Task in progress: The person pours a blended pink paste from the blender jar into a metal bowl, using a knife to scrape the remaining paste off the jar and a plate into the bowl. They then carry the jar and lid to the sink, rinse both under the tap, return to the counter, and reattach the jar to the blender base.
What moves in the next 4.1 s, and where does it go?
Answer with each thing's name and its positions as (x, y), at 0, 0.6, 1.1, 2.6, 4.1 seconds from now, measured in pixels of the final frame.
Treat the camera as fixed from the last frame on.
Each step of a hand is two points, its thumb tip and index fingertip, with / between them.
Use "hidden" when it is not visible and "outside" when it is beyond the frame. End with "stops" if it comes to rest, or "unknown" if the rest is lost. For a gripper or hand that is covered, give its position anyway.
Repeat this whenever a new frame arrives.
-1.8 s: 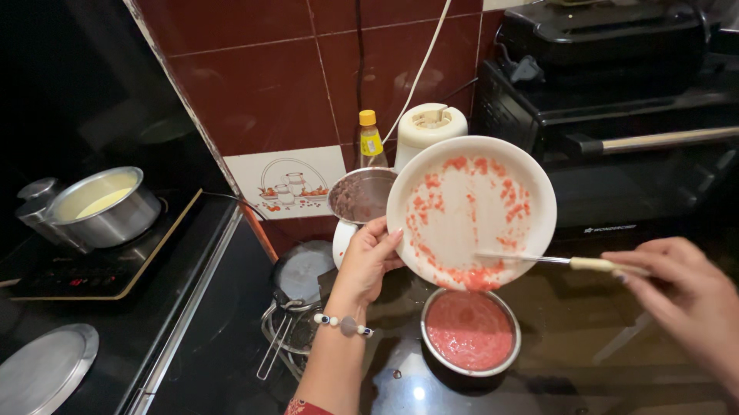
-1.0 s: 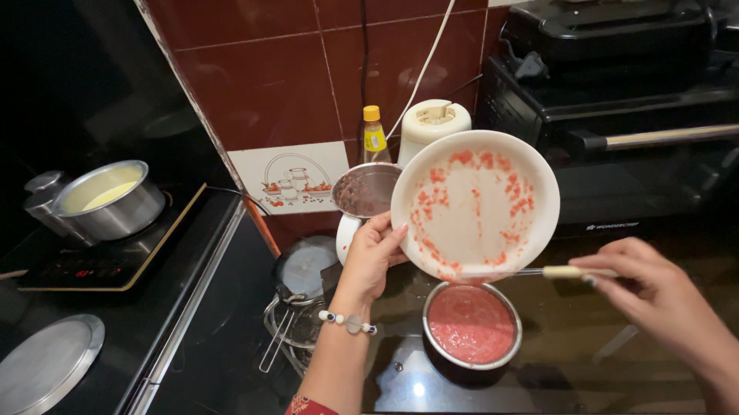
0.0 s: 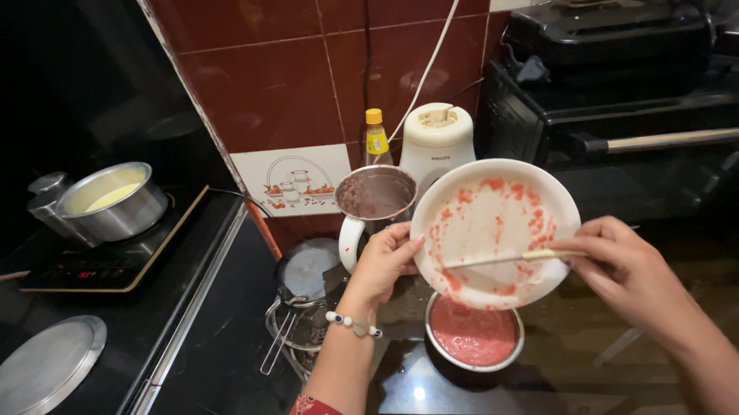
white plate: (495, 234) (484, 217) (468, 216) (454, 220) (476, 240)
knife with cream handle: (520, 257) (528, 271) (570, 241) (580, 239) (511, 243)
left hand: (420, 237)/(430, 227) (409, 229)/(417, 215) (396, 226)/(405, 216) (387, 229)/(394, 219) (406, 236)/(416, 229)
right hand: (571, 264)/(556, 247) (580, 276)/(566, 264) (636, 254)/(616, 230) (643, 249)/(627, 233) (562, 249)/(546, 233)

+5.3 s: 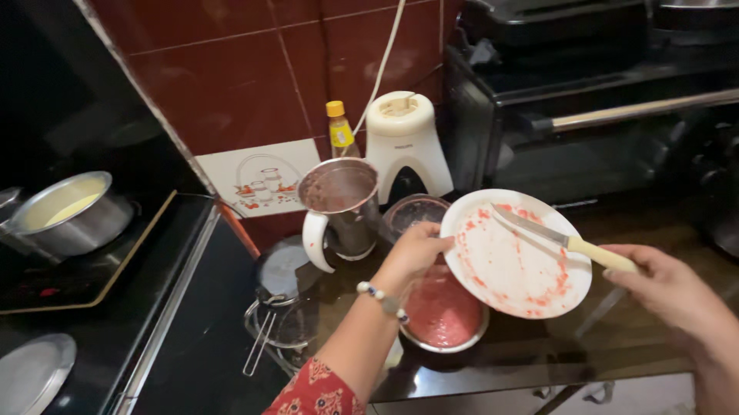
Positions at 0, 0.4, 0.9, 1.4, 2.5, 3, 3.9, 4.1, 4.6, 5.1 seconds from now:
white plate: (515, 254) (555, 286) (555, 286) (575, 284) (575, 284) (575, 284) hidden hidden hidden hidden
knife with cream handle: (563, 240) (583, 275) (558, 273) (575, 282) (575, 282) (575, 282) hidden hidden hidden hidden
steel blender jar with white handle: (343, 211) (343, 211) (343, 211) (343, 211) (368, 185) outside hidden hidden hidden hidden
clear blender lid: (413, 216) (413, 216) (413, 216) (413, 216) (493, 197) outside hidden hidden hidden hidden
left hand: (454, 239)/(455, 238) (501, 256)/(500, 252) (492, 260)/(483, 253) (413, 233)/(397, 205) (347, 224)/(342, 230) (698, 351)/(664, 342) unknown
right hand: (603, 270)/(595, 249) (620, 304)/(622, 290) (588, 307)/(592, 297) (459, 241)/(467, 210) (468, 247)/(476, 226) outside unknown

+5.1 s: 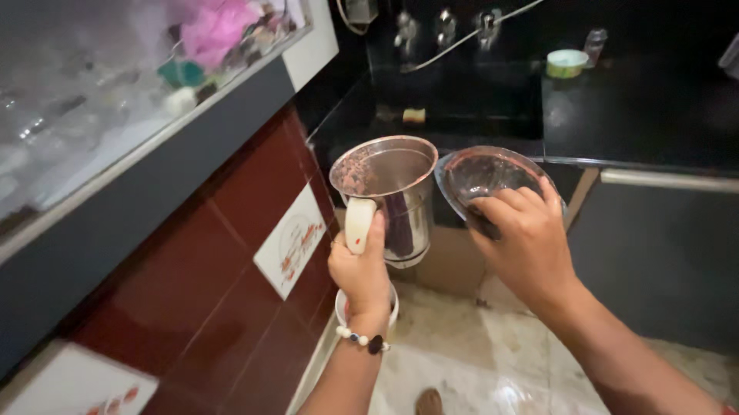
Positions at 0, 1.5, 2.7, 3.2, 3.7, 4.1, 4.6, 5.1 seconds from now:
steel blender jar with white handle: (388, 199) (452, 111) (461, 94) stops
clear blender lid: (494, 188) (487, 66) (468, 60) (482, 66) (492, 82) (487, 87) (477, 82) (476, 72)
left hand: (377, 216)/(375, 228) (428, 114)/(434, 125) (456, 67)/(462, 73) (467, 56)/(471, 67) (475, 75)/(483, 82) (478, 81)/(483, 86) (468, 75)/(473, 81) (458, 67)/(459, 76)
right hand: (476, 223)/(478, 209) (478, 85)/(480, 76) (458, 72)/(457, 58) (475, 15)/(486, 13) (501, 23)/(502, 26) (477, 74)/(475, 76) (479, 71)/(476, 74) (483, 63)/(483, 65)

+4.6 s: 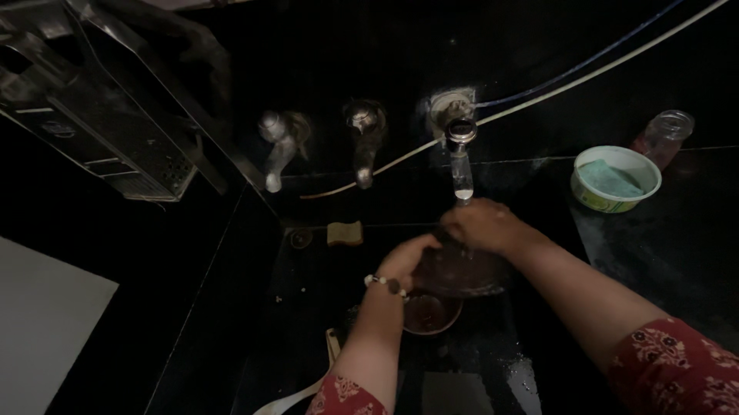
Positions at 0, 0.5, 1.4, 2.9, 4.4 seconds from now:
clear blender lid: (460, 265) (454, 249) (454, 269) (427, 232) (473, 240)
left hand: (437, 241)/(445, 246) (416, 241)/(417, 240) (428, 249)/(429, 248) (400, 241)/(389, 232) (428, 233)/(428, 229)
right hand: (455, 232)/(449, 230) (461, 218)/(460, 214) (450, 229)/(441, 222) (465, 238)/(480, 227) (503, 228)/(503, 225)

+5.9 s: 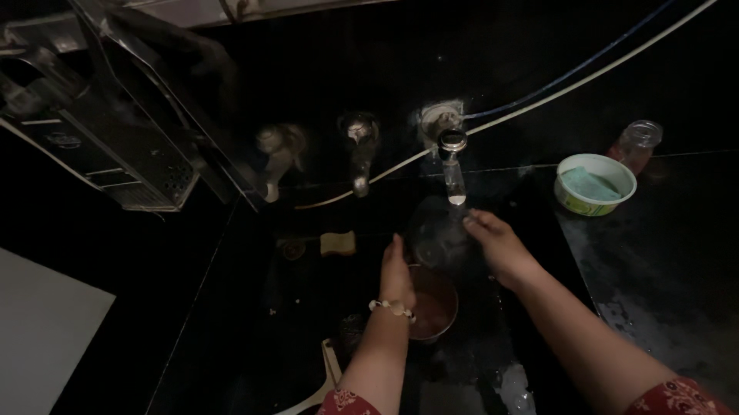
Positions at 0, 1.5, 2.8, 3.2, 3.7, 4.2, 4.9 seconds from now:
steel blender jar with white handle: (430, 305) (430, 305) (419, 302) (449, 306) (478, 280) (491, 291) (474, 300)
clear blender lid: (446, 236) (438, 246) (431, 307) (611, 285) (720, 270) (658, 282) (658, 282)
left hand: (394, 233)/(397, 240) (415, 239)/(410, 232) (434, 312)/(429, 304) (470, 309)/(464, 294) (457, 239)/(454, 250) (432, 248)/(441, 272) (446, 252)/(451, 262)
right hand: (466, 218)/(457, 213) (466, 219)/(451, 223) (484, 291)/(464, 243) (674, 219)/(647, 207) outside/(735, 255) (695, 237)/(733, 222) (455, 214)/(450, 217)

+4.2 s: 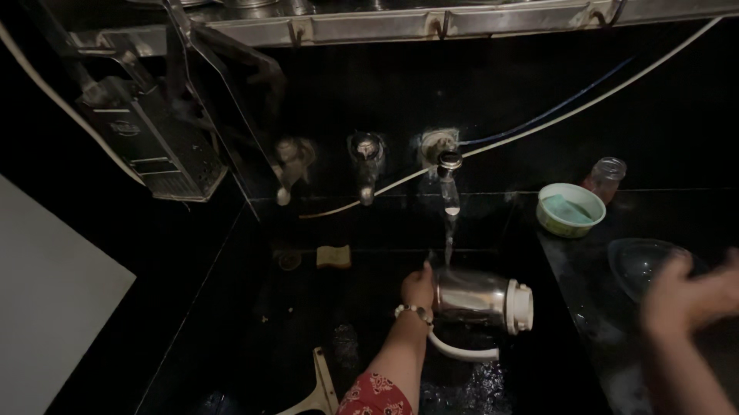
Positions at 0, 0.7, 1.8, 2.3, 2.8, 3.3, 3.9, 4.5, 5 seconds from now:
steel blender jar with white handle: (479, 301) (464, 307) (445, 288) (427, 279) (435, 288) (379, 291) (446, 293) (443, 281) (428, 267)
left hand: (425, 262)/(432, 285) (438, 265)/(442, 275) (433, 266)/(420, 250) (399, 249)/(391, 253) (428, 259)/(420, 276) (443, 302)/(419, 289) (436, 252)/(436, 270) (434, 249)/(430, 270) (401, 243)/(402, 260)
right hand: (654, 254)/(684, 243) (448, 229)/(443, 232) (446, 276)/(446, 264) (446, 272)/(446, 272) (466, 260)/(461, 261) (445, 242)/(443, 253) (451, 237)/(445, 245) (446, 231)/(440, 233) (436, 242)/(440, 261)

